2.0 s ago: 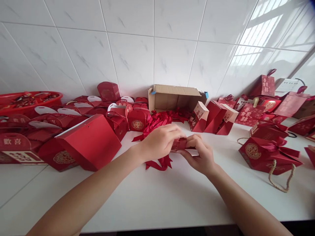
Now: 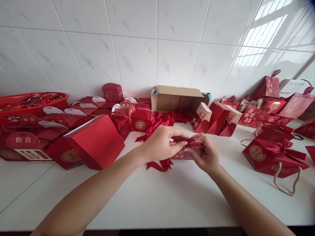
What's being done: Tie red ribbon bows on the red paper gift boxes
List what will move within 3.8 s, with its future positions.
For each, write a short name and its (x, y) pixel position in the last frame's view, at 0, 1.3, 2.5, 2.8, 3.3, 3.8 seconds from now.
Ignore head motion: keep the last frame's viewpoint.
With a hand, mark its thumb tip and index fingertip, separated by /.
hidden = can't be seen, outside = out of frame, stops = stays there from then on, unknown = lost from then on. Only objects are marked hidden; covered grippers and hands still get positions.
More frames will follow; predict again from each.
floral red gift box with strap: (186, 150) (187, 148) (207, 146) (242, 142) stops
left hand: (186, 143)/(195, 142) (184, 140)/(186, 134) (182, 155)/(183, 144) (181, 156)/(183, 148) (181, 156)/(183, 147) (172, 156)/(175, 153)
right hand: (186, 147)/(192, 146) (187, 141)/(199, 144) (211, 155)/(218, 142) (236, 149)/(256, 143) (213, 145)/(231, 130) (173, 144)/(169, 143)

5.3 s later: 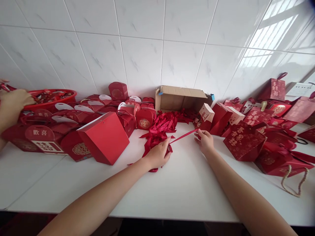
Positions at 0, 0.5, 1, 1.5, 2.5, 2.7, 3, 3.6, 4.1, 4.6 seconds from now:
single red satin ribbon: (183, 136) (190, 144) (177, 143) (198, 136) (195, 132) (193, 129) (192, 129) stops
pile of red ribbons: (158, 136) (158, 136) (158, 136) (159, 135) (170, 122) (170, 116) (170, 115) (175, 107) stops
left hand: (170, 153)/(172, 138) (170, 153)/(171, 138) (171, 153)/(171, 137) (171, 153)/(175, 140) (176, 138)/(172, 126) (177, 129)/(172, 116) (175, 108)/(172, 107) (173, 116)/(171, 111) (173, 111)/(173, 106) (172, 110)/(174, 105)
right hand: (198, 128)/(200, 133) (205, 128)/(205, 132) (180, 144)/(180, 145) (208, 128)/(208, 133) (204, 127)/(202, 131) (201, 127)/(199, 130) (200, 126)/(198, 129) (199, 126)/(197, 129) (198, 126)/(196, 130) (197, 126)/(193, 129)

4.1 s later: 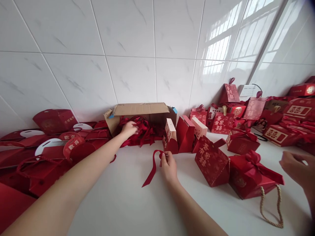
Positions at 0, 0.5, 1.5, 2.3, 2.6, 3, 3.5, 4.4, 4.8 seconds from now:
single red satin ribbon: (155, 159) (155, 158) (145, 156) (129, 202) outside outside outside outside outside
pile of red ribbons: (139, 131) (138, 133) (117, 149) stops
small red gift box with red cord handle: (89, 148) (89, 148) (103, 197) (87, 234) outside outside outside outside outside
left hand: (138, 135)/(139, 128) (134, 135)/(137, 127) (97, 211)/(104, 194) outside outside outside outside outside/(98, 233) outside/(98, 224)
right hand: (163, 154)/(162, 158) (162, 154)/(160, 157) (164, 133)/(173, 141) unknown

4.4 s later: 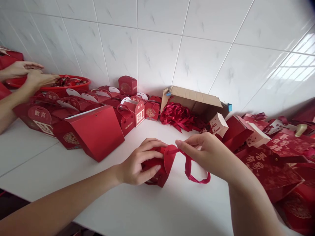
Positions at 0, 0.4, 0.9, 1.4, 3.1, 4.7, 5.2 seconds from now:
single red satin ribbon: (188, 169) (186, 169) (184, 169) (183, 169) (198, 184) (188, 185) (187, 179)
small red gift box with red cord handle: (159, 165) (159, 165) (159, 166) (158, 166) (164, 169) (166, 178) (166, 178)
left hand: (158, 166)/(168, 160) (159, 165)/(169, 156) (159, 164)/(168, 156) (159, 165)/(168, 154) (154, 152)/(159, 138) (157, 162)/(162, 146) (157, 161)/(158, 150)
right hand: (177, 143)/(199, 155) (175, 145)/(190, 161) (173, 148)/(182, 165) (172, 148)/(182, 166) (221, 128)/(207, 128) (167, 154)/(162, 159) (168, 147)/(168, 157)

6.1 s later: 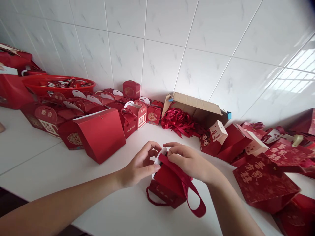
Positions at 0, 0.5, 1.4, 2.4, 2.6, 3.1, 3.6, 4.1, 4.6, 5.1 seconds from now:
single red satin ribbon: (190, 184) (189, 183) (156, 158) (160, 164) (145, 178) (123, 169) (123, 169) (137, 171) (149, 170) (165, 176)
small red gift box with red cord handle: (169, 182) (169, 183) (169, 182) (177, 178) (177, 176) (177, 176) (178, 185) (171, 220) (169, 231) (169, 231)
left hand: (160, 166)/(161, 154) (160, 163)/(160, 158) (146, 160)/(149, 158) (156, 166)/(145, 162) (147, 179)/(144, 172) (150, 187)/(153, 184) (159, 175)/(162, 167) (149, 194)/(152, 183) (142, 179)/(145, 175) (124, 169)/(130, 164)
right hand: (169, 155)/(172, 167) (168, 155)/(170, 167) (174, 150)/(172, 155) (193, 174)/(190, 157) (193, 178)/(193, 156) (189, 193)/(184, 169) (197, 169)/(183, 158) (206, 190)/(195, 172) (223, 192)/(211, 173) (249, 199)/(239, 186)

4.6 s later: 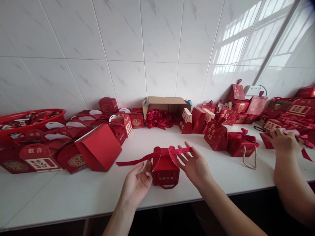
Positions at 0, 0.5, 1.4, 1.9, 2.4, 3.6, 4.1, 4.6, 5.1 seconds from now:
single red satin ribbon: (148, 157) (160, 155) (155, 143) (156, 143) (155, 143) (166, 128) (167, 156) (167, 157) (168, 158)
left hand: (145, 164)/(146, 160) (130, 162)/(133, 157) (145, 117)/(148, 123) (151, 109)/(157, 110) (154, 106)/(161, 115) (154, 125)/(154, 120) (132, 158)/(135, 158) (163, 157)/(157, 158) (160, 158)/(144, 161)
right hand: (192, 146)/(186, 141) (202, 142)/(199, 139) (199, 106)/(195, 107) (189, 106)/(184, 107) (186, 106)/(182, 109) (188, 127)/(182, 128) (203, 154)/(201, 152) (174, 154)/(182, 162) (176, 157)/(184, 167)

